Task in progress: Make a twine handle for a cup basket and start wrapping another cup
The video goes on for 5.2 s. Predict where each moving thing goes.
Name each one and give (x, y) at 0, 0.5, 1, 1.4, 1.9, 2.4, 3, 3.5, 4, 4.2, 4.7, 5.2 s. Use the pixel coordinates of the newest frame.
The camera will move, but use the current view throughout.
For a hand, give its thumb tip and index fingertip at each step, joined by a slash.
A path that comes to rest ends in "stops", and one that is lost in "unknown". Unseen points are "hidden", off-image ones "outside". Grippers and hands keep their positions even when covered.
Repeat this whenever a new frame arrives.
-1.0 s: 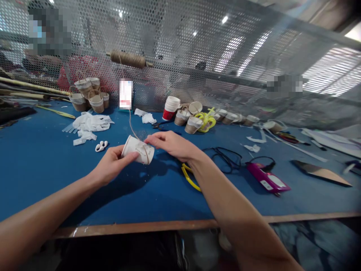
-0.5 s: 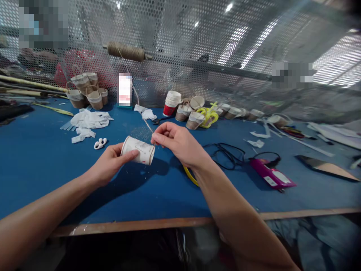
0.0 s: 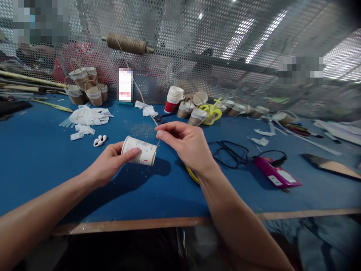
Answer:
white paper cup: (139, 152) (140, 152) (141, 152) (140, 151) (136, 146) (140, 144) (136, 154) (134, 150) (135, 149) (136, 147) (138, 147) (135, 149)
strand of jute twine: (148, 111) (148, 111) (147, 110) (146, 110) (144, 111) (143, 110) (142, 112) (140, 111) (140, 112) (137, 112) stops
left hand: (141, 149)/(144, 148) (141, 150)/(146, 148) (141, 151)/(146, 147) (140, 150)/(145, 147) (134, 139)/(137, 139) (135, 138)/(141, 139) (137, 139)/(140, 148) (138, 143)/(138, 145) (138, 145)/(141, 145) (140, 150)/(143, 148) (143, 156)/(143, 155) (140, 151)/(143, 149)
right hand: (156, 133)/(155, 130) (157, 134)/(155, 131) (156, 136)/(153, 134) (154, 138)/(152, 137) (156, 141)/(146, 137) (156, 138)/(149, 136) (153, 144)/(145, 142) (153, 142)/(146, 141) (156, 141)/(146, 140) (159, 137)/(151, 135) (155, 139)/(154, 140) (169, 123)/(168, 127)

